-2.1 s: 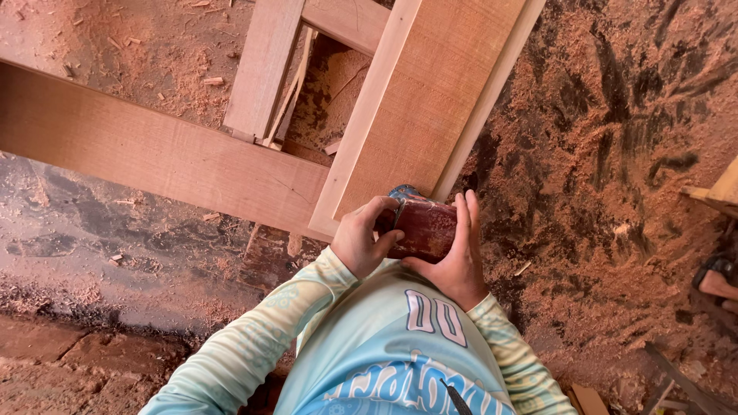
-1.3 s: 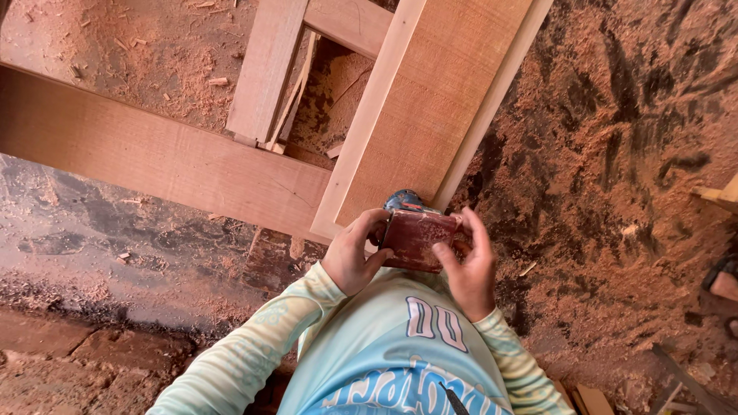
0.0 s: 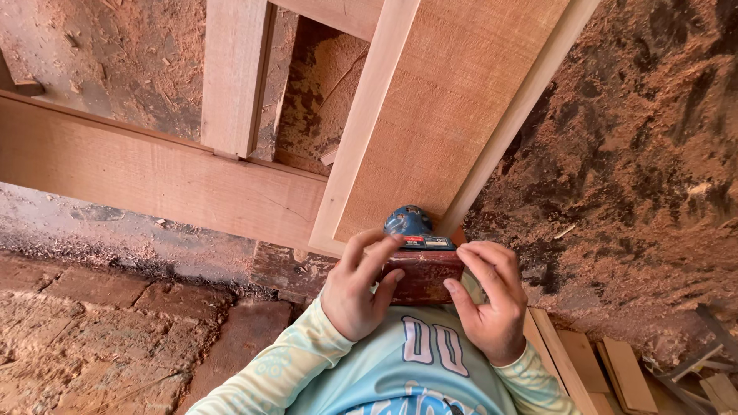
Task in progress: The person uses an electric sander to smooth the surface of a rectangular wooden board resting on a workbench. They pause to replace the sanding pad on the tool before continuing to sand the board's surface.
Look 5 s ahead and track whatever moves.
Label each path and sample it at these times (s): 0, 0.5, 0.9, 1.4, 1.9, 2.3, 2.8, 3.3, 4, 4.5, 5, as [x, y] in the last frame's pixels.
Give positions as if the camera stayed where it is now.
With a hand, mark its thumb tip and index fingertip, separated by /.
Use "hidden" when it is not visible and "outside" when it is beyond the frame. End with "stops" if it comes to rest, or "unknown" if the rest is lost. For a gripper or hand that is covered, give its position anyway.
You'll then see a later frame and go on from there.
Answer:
blue electric palm sander with maroon sandpaper: [417, 251] [417, 242] [420, 240] [415, 258] [397, 303] [407, 286] [400, 286] [392, 309] [406, 286] stops
left hand: [395, 276]/[397, 244] [393, 282]/[414, 255] [396, 274]/[414, 249] [389, 276]/[410, 250] [373, 298]/[389, 282] [344, 269]/[353, 236] [382, 328]/[369, 264] [380, 320]/[376, 262] [374, 308]/[365, 287] [373, 302]/[370, 289] [375, 296]/[365, 282]
right hand: [449, 277]/[462, 250] [443, 272]/[448, 251] [442, 270]/[448, 250] [445, 275]/[446, 250] [426, 299]/[438, 271] [463, 290]/[454, 264] [446, 285]/[436, 258] [419, 344]/[460, 309] [456, 282]/[461, 259] [409, 303]/[444, 285] [405, 306]/[435, 292]

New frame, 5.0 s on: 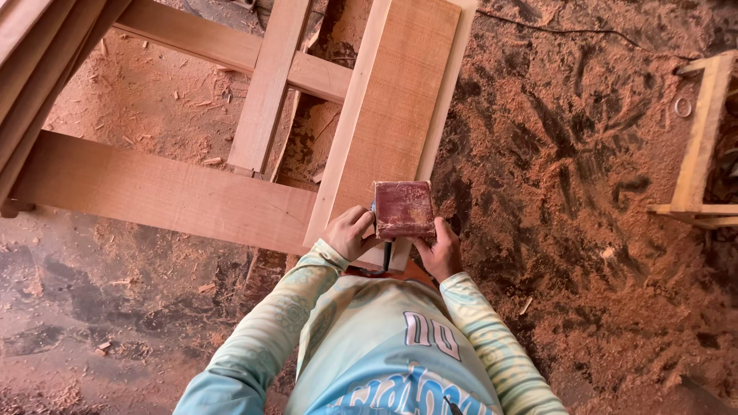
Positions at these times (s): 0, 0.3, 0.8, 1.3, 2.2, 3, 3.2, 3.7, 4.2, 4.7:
blue electric palm sander with maroon sandpaper: [402, 211] [403, 209] [404, 205] [401, 213] [401, 206] [406, 180] stops
left hand: [383, 239]/[373, 220] [383, 236]/[371, 218] [386, 231]/[372, 224] [383, 239]/[371, 223] [374, 228]/[373, 215] [386, 175]/[386, 152] [389, 176]/[391, 156] [385, 183]/[400, 162] stops
right hand: [409, 234]/[426, 227] [407, 232]/[427, 226] [411, 228]/[422, 216] [414, 239]/[431, 231] [425, 231]/[438, 220] [439, 175]/[447, 166] [439, 176]/[445, 168] [437, 177]/[444, 168] [436, 176]/[441, 170] [432, 180]/[437, 172]

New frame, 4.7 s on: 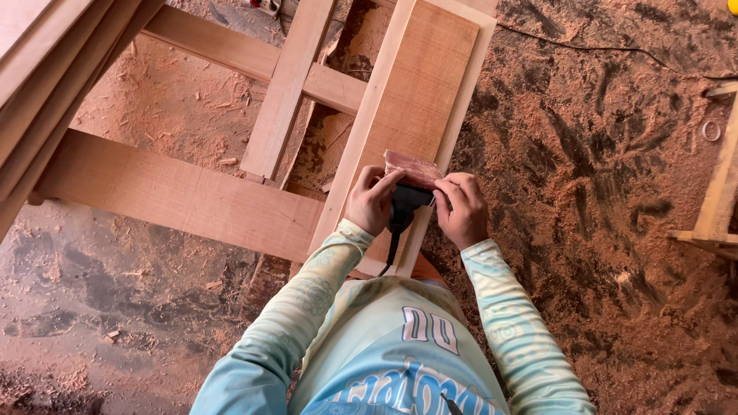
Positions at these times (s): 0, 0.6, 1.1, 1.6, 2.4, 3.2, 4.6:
left hand: [387, 190]/[402, 170] [389, 186]/[397, 166] [396, 189]/[393, 160] [399, 182]/[386, 155] [407, 184]/[386, 152] [410, 188]/[391, 151] [418, 199]/[418, 185]
right hand: [434, 191]/[440, 183] [420, 197]/[433, 184] [410, 175]/[417, 172] [407, 178]/[414, 177] [426, 183]/[430, 160] [424, 189]/[432, 162] [429, 187]/[424, 170]

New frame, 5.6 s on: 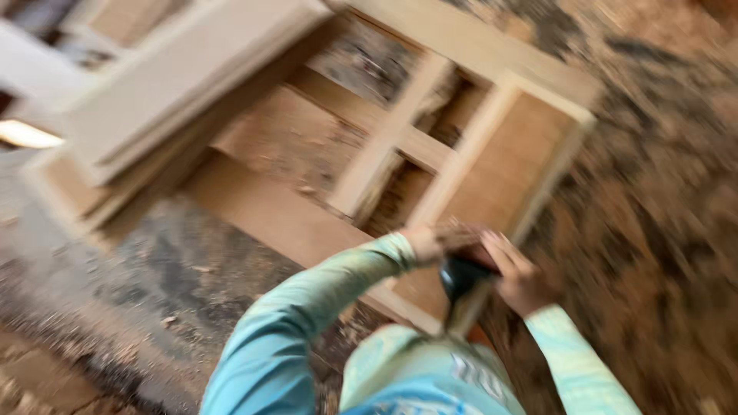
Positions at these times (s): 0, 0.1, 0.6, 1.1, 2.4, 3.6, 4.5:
blue electric palm sander with maroon sandpaper: [464, 265] [462, 257] [440, 234] [483, 261] [544, 330] [504, 262] [556, 162]
left hand: [443, 253]/[474, 236] [436, 242]/[459, 224] [435, 252]/[431, 235] [474, 288]/[468, 249] [419, 242]/[421, 226] [451, 193]/[426, 163] [452, 192]/[429, 159]
right hand: [508, 266]/[488, 237] [501, 267]/[496, 234] [458, 260]/[459, 251] [503, 273]/[500, 254] [559, 346]/[592, 345] [491, 281]/[508, 256] [549, 177]/[568, 158]

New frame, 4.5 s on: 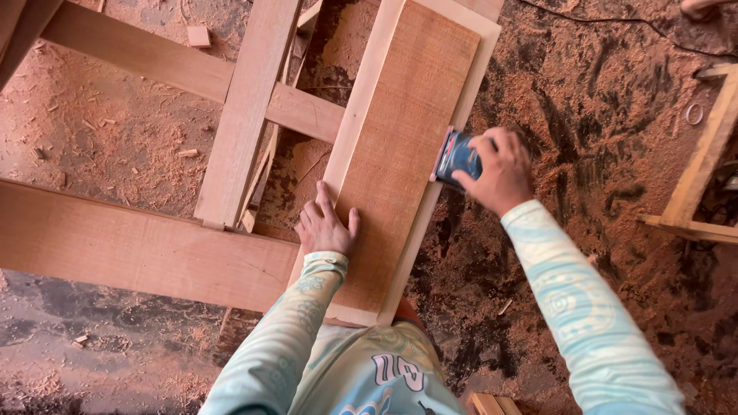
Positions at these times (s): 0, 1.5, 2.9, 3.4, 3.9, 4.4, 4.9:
blue electric palm sander with maroon sandpaper: [460, 158] [432, 243] [455, 182] [463, 179] [492, 109] [467, 174] [441, 240]
left hand: [354, 210]/[316, 180] [355, 218]/[317, 190] [358, 219]/[320, 190] [361, 217]/[324, 187] [367, 214]/[331, 183] [369, 215]/[333, 183] [357, 226]/[319, 198]
right hand: [455, 177]/[473, 153] [429, 265]/[442, 241] [454, 208]/[468, 177] [461, 204]/[476, 172] [488, 132]/[505, 95] unknown

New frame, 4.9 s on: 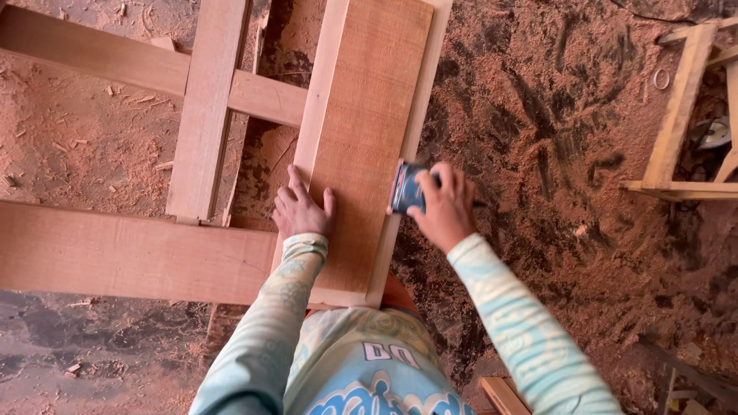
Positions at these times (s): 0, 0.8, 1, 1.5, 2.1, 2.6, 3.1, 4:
blue electric palm sander with maroon sandpaper: [412, 190] [389, 279] [390, 275] [412, 174] [433, 89] [446, 11] [434, 68] [397, 261]
left hand: [329, 190]/[287, 165] [318, 195]/[275, 173] [321, 195]/[278, 173] [328, 187]/[285, 163] [335, 184]/[294, 156] [334, 178]/[293, 149] [332, 178]/[289, 150] [330, 192]/[286, 169]
right hand: [411, 211]/[421, 184] [380, 302]/[387, 278] [384, 299]/[391, 274] [412, 196]/[421, 167] [436, 107]/[445, 74] [449, 15]/outside [438, 86]/[448, 51] [395, 285]/[405, 258]

